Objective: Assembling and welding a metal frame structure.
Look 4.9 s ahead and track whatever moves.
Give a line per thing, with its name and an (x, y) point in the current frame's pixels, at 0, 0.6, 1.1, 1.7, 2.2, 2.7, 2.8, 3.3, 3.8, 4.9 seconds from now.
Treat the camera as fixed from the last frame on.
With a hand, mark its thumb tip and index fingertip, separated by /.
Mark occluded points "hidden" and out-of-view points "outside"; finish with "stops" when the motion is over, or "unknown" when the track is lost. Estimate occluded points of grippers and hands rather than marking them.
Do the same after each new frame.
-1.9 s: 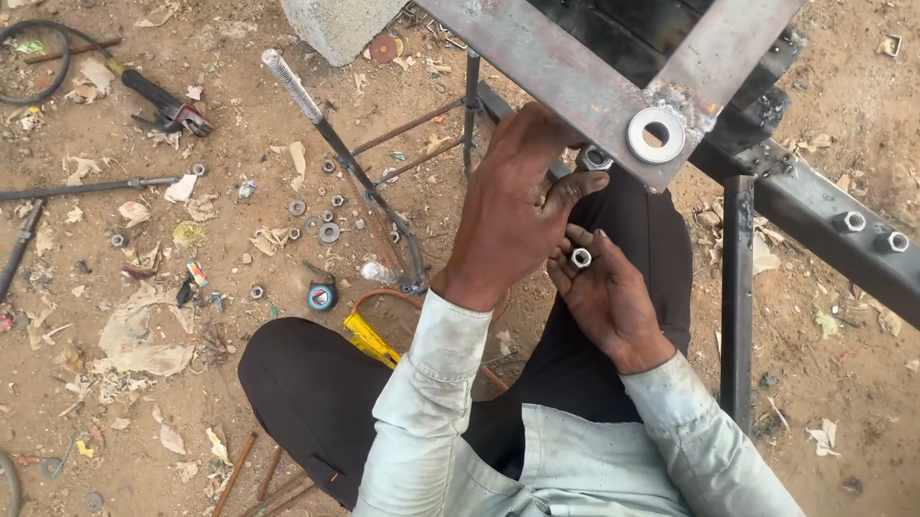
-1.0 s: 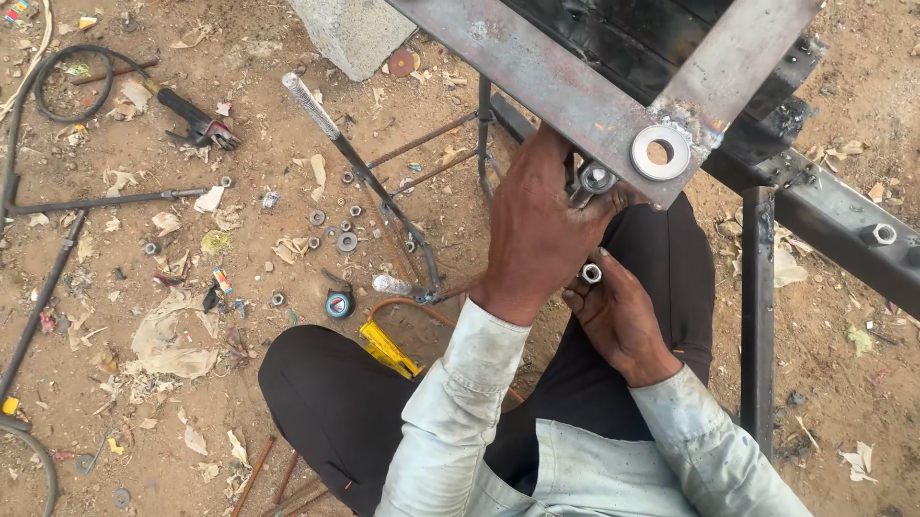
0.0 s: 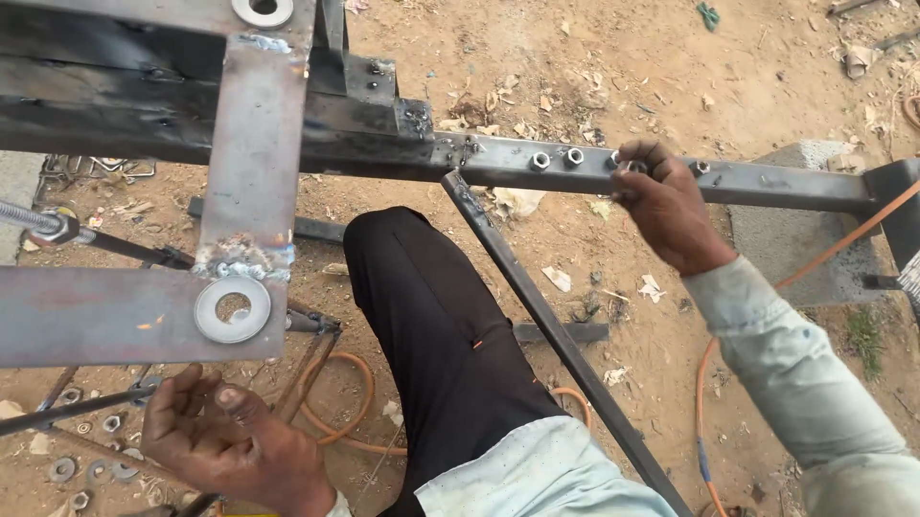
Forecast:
steel hex nut: (637, 169) (655, 169) (656, 171) (655, 170) (665, 198) (665, 198) (665, 198) (665, 198) (665, 198) hidden
steel hex nut: hidden (640, 171) (619, 199) (619, 199) (619, 199) (619, 199) (619, 199) (619, 199) (619, 199) hidden
steel hex nut: (540, 161) (540, 161) (540, 161) (540, 161) (540, 161) (540, 161) (540, 161) (540, 161) (537, 163) outside
left hand: (219, 385)/(176, 383) (242, 371)/(217, 374) (237, 387)/(202, 394) (250, 389)/(215, 394) (254, 395)/(220, 402) (278, 416)/(253, 414) (282, 421)/(257, 418) (310, 411)/(293, 405) (321, 401)/(310, 398) (393, 420)/(382, 399)
right hand: (619, 173)/(616, 158) (634, 179)/(637, 160) (647, 175)/(651, 152) (660, 170)/(658, 153) (714, 180)/(711, 160) (610, 175)/(606, 143) (604, 179)/(594, 151) (574, 168)/(561, 149) (543, 167)/(532, 155) outside

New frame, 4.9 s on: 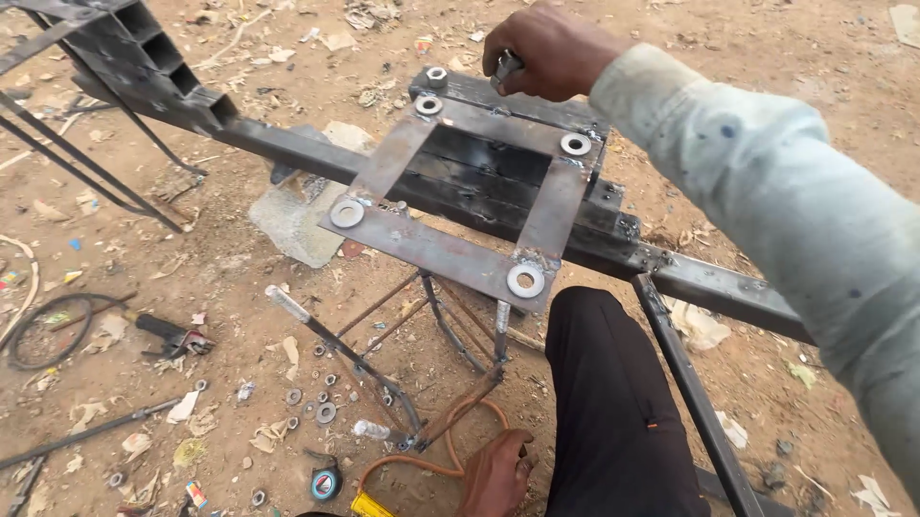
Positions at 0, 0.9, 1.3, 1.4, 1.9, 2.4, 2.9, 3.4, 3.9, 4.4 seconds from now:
steel hex nut: (506, 65) (480, 80) stops
left hand: (529, 462)/(525, 439) (532, 474)/(526, 440) outside/(547, 502) outside (432, 241)/(417, 227) (441, 235)/(402, 230) (393, 245)/(376, 233) (377, 263)/(367, 231) (356, 268)/(370, 249) (373, 256)/(367, 226)

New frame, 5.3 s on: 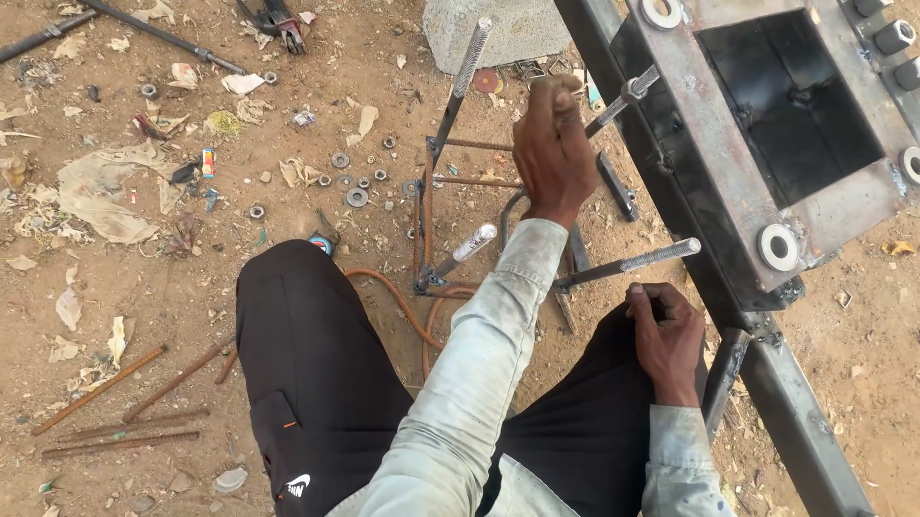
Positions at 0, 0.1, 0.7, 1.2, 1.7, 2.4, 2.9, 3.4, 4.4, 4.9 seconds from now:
steel hex nut: (634, 89) (640, 86) (645, 85) (652, 83) (650, 82) (650, 82) hidden hidden hidden hidden
left hand: (571, 91)/(577, 70) (594, 85)/(588, 47) (584, 71)/(587, 59) (609, 81)/(607, 39) (575, 92)/(593, 76) (576, 79)/(588, 61) (609, 74)/(615, 38) (599, 67)/(614, 59) (642, 75)/(652, 47) (658, 86)/(658, 55)

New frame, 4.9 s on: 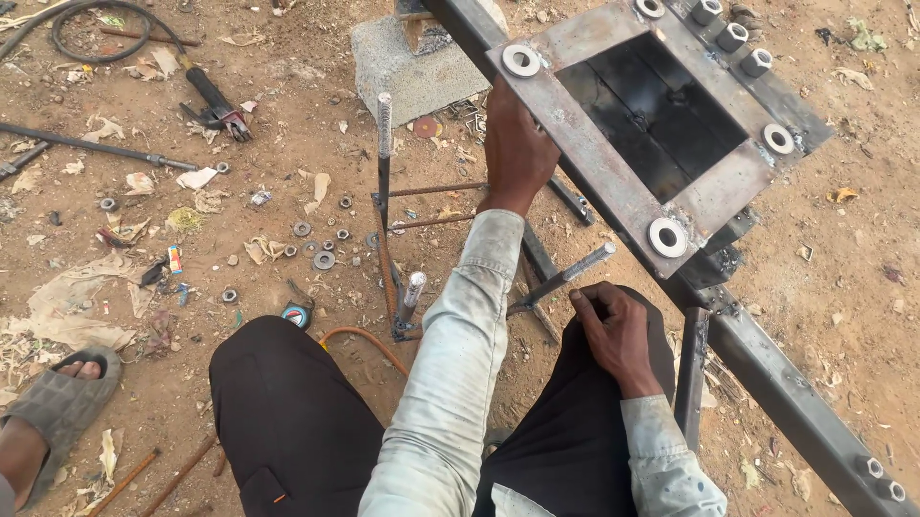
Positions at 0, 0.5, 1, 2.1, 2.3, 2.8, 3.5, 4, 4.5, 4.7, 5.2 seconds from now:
rebar anchor cage with threaded rods: (446, 251) (446, 251) (446, 251) (446, 251) (446, 251) (446, 251) (446, 251) (446, 251) (446, 251) (446, 251) (467, 243)
steel hex nut: hidden hidden hidden (563, 86) (563, 85) (565, 81) (565, 89) (520, 175) (573, 413) (771, 398) (835, 424)
left hand: (552, 112)/(544, 87) (554, 103)/(543, 79) (582, 98)/(556, 86) (584, 97)/(546, 75) (573, 105)/(549, 76) (571, 103)/(552, 85) (566, 111)/(552, 88) (524, 184)/(504, 160) (555, 425)/(565, 395) (493, 409)/(468, 380) (455, 302)/(440, 268)
right hand: (573, 295)/(579, 301) (577, 295)/(583, 301) (572, 293)/(577, 296) (586, 288)/(590, 293) (590, 289)/(591, 292) (586, 287)/(587, 291) (592, 285)/(594, 283) (602, 290)/(604, 294) (569, 419)/(573, 399) (749, 401)/(766, 390) (805, 409)/(823, 409)

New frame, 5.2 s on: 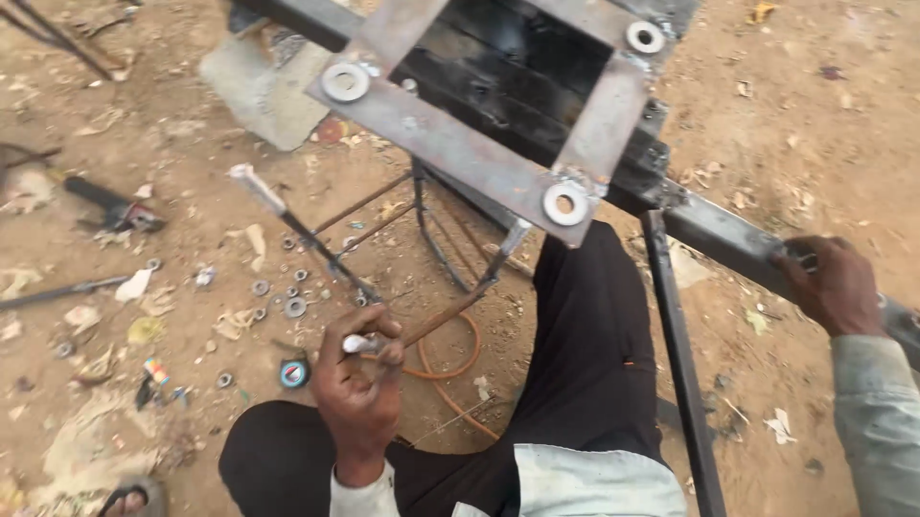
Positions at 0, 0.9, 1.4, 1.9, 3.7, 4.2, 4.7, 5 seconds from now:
rebar anchor cage with threaded rods: (395, 258) (387, 249) (390, 256) (412, 273) outside outside outside outside
left hand: (392, 341)/(369, 309) (361, 373)/(374, 362) (397, 392)/(404, 376) (353, 414)/(367, 407) outside unknown
right hand: (776, 257)/(792, 249) (575, 242)/(537, 285) (555, 294)/(519, 290) (573, 358)/(554, 357) unknown

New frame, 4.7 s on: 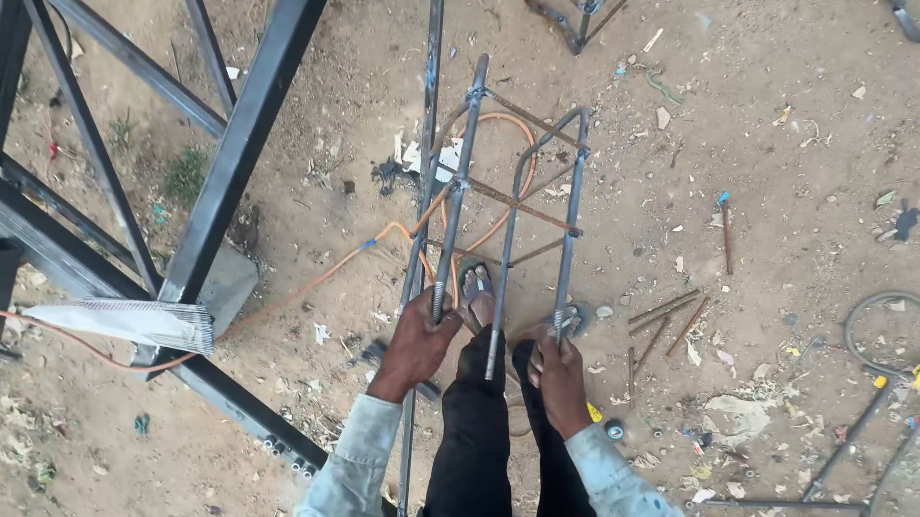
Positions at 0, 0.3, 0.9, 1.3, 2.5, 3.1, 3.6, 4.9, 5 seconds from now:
rebar anchor cage with threaded rods: (510, 208) (452, 213) (424, 227) (430, 232) (420, 223) (396, 204) (398, 230) (407, 237) (414, 241)
left hand: (462, 317)/(451, 318) (405, 326)/(387, 331) (341, 333)/(332, 331) (335, 338)/(330, 328) (332, 274)/(296, 251) (353, 208)/(323, 185) (293, 277)/(315, 295) (308, 286)/(327, 305) (319, 297)/(339, 317)
right hand: (546, 334)/(537, 349) (493, 334)/(491, 356) (408, 388)/(413, 379) (518, 285)/(519, 291) (463, 252)/(462, 258) (624, 277)/(613, 286) (612, 279)/(603, 287) (539, 307)/(541, 300) (491, 365)/(491, 351)

